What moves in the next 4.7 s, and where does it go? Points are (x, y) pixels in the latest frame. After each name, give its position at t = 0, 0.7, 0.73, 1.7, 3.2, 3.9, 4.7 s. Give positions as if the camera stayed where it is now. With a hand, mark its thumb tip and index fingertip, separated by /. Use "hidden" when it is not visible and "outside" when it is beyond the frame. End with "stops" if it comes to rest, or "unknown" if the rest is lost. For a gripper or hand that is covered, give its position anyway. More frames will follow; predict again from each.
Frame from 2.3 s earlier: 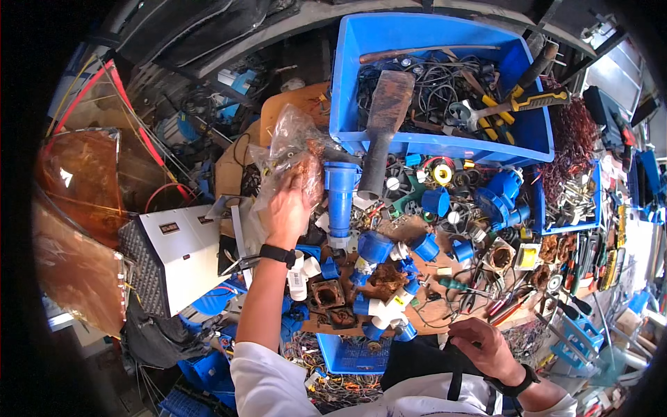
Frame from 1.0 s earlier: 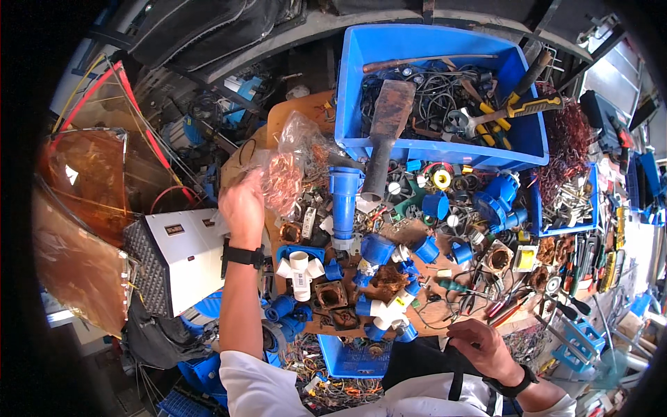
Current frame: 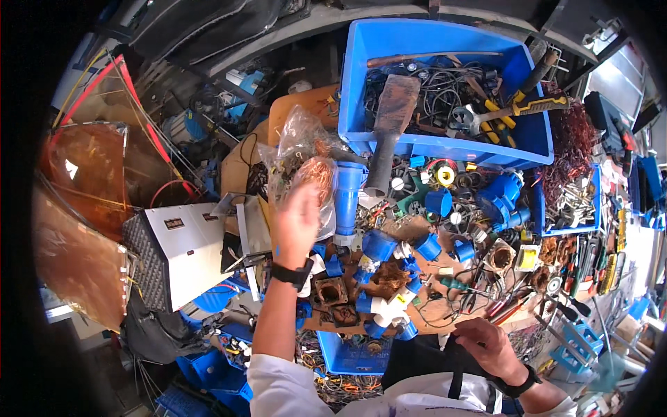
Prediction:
left hand: (311, 195)/(315, 184) (285, 226)/(283, 225) (285, 226)/(282, 225) (318, 154)/(319, 137) (299, 196)/(294, 183) (286, 180)/(291, 168) (306, 188)/(301, 177)
right hand: (461, 340)/(461, 329) (474, 340)/(472, 328) (473, 340)/(472, 328) (487, 342)/(487, 331) (486, 347)/(485, 336) stops

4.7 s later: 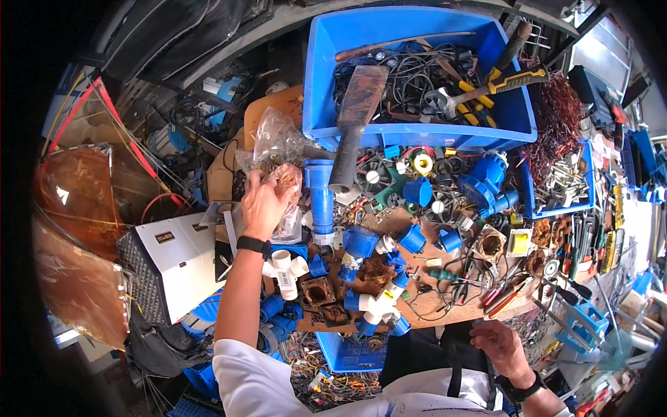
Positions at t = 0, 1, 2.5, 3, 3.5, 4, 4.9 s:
left hand: (282, 190)/(275, 179) (283, 198)/(291, 183) (292, 188)/(276, 168) (282, 186)/(277, 167) (287, 194)/(261, 163) (254, 199)/(250, 198) (256, 176)/(255, 173)

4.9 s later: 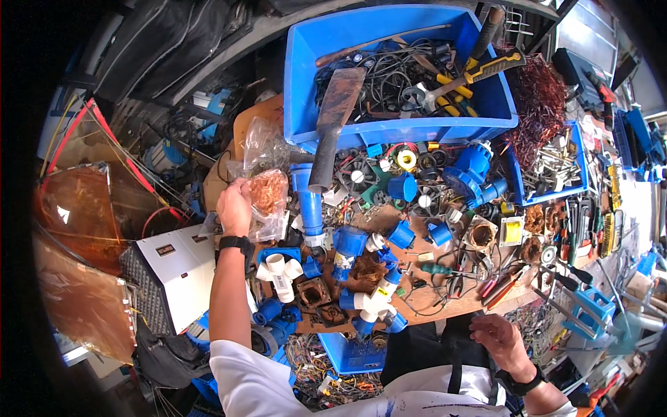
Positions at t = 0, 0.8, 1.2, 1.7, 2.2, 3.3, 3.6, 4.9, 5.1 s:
brown clump of copper windings: (367, 272) (367, 272) (367, 272) (367, 272) (367, 272) (367, 272) (360, 277) (296, 219) (278, 210)
left hand: (247, 183)/(246, 181) (254, 186)/(251, 180) (288, 206)/(275, 193) (299, 213)/(281, 196) (301, 206)/(296, 204) (360, 282)/(356, 276) (349, 279)/(346, 273) (266, 215)/(268, 221) (272, 220)/(273, 223)
right hand: (477, 336)/(475, 323) (477, 334)/(476, 322) (474, 334)/(473, 322) (477, 335)/(476, 323) (482, 337)/(481, 325) (464, 329)/(462, 317) (423, 316)/(420, 296) (302, 218)/(302, 211) (288, 219)/(287, 215)

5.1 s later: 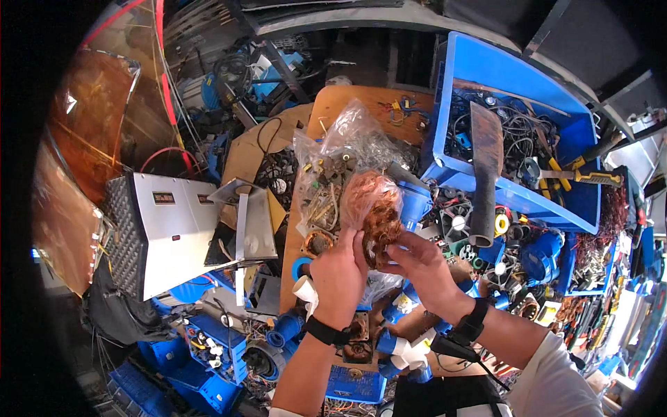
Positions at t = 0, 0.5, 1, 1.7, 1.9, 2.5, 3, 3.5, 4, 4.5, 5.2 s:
clear plastic bag of copper wire: (369, 204) (360, 214) (354, 219) (356, 221) (357, 221) (355, 220) (358, 232) (355, 233) (365, 220) (369, 217) (377, 239)
brown clump of copper windings: (381, 231) (379, 214) (374, 216) (373, 220) (373, 220) hidden hidden hidden hidden hidden hidden
left hand: (357, 237)/(355, 240) (370, 249)/(367, 251) (372, 252)/(369, 251) (354, 249)/(351, 251) (358, 248)/(355, 248) (371, 261)/(371, 255) (340, 259)/(339, 263) (339, 269)/(336, 270) (367, 236)/(351, 231) (383, 234)/(373, 228) (597, 351)/(609, 341)
right hand: (390, 247)/(384, 239) (377, 238)/(378, 233) (377, 241)/(375, 233) (384, 259)/(373, 234) (391, 250)/(384, 217) (392, 267)/(373, 235) (393, 248)/(393, 245) (392, 244)/(393, 252) (399, 257)/(401, 262) (415, 303)/(414, 300) (545, 361)/(544, 352)

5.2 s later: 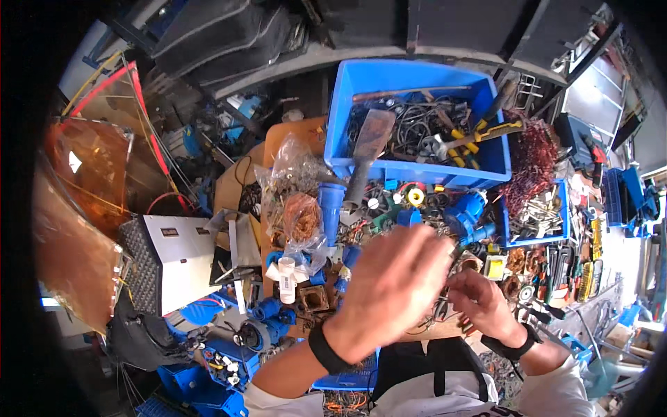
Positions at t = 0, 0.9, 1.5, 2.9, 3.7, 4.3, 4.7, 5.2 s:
white and blue multi-way socket splitter: (367, 314) (367, 314) (367, 314) (364, 305) (434, 364) (558, 404) (575, 406) (566, 414)
right hand: (452, 296)/(449, 288) (568, 338)/(566, 336) (550, 355)/(550, 348) (528, 382)/(528, 380) (537, 369)/(538, 361) (577, 398)/(577, 393) (583, 412)/(584, 406) (576, 406)/(577, 401)

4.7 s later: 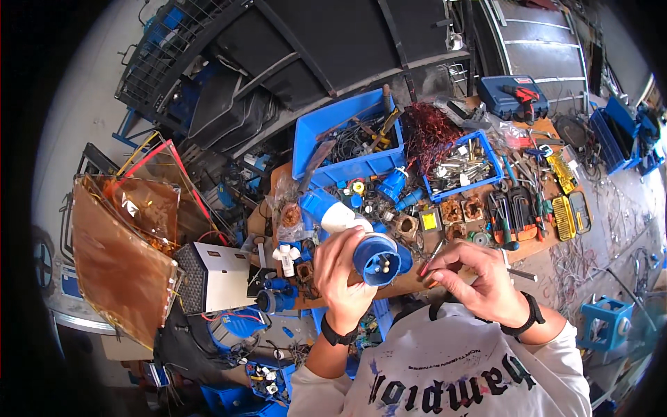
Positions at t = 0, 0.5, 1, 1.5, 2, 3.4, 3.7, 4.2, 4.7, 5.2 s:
white and blue multi-way socket splitter: (354, 231) (348, 235) (346, 246) (360, 239) (365, 260) (332, 277) (339, 287) (333, 292) (337, 285) (346, 273)
left hand: (386, 257)/(359, 233) (381, 258)/(348, 235) (329, 252)/(306, 237) (347, 244)/(326, 227) (350, 270)/(332, 255) (327, 269)/(320, 263) (344, 274)/(337, 270) (344, 280)/(335, 274) (340, 268)/(330, 265) (337, 255)/(327, 249)
right hand: (435, 277)/(434, 269) (432, 275)/(432, 269) (416, 279)/(415, 247) (419, 261)/(414, 241) (425, 263)/(416, 256) (461, 301)/(455, 297) (490, 342)/(486, 341) (502, 339)/(498, 338) (511, 334)/(507, 335) (476, 322)/(477, 320)

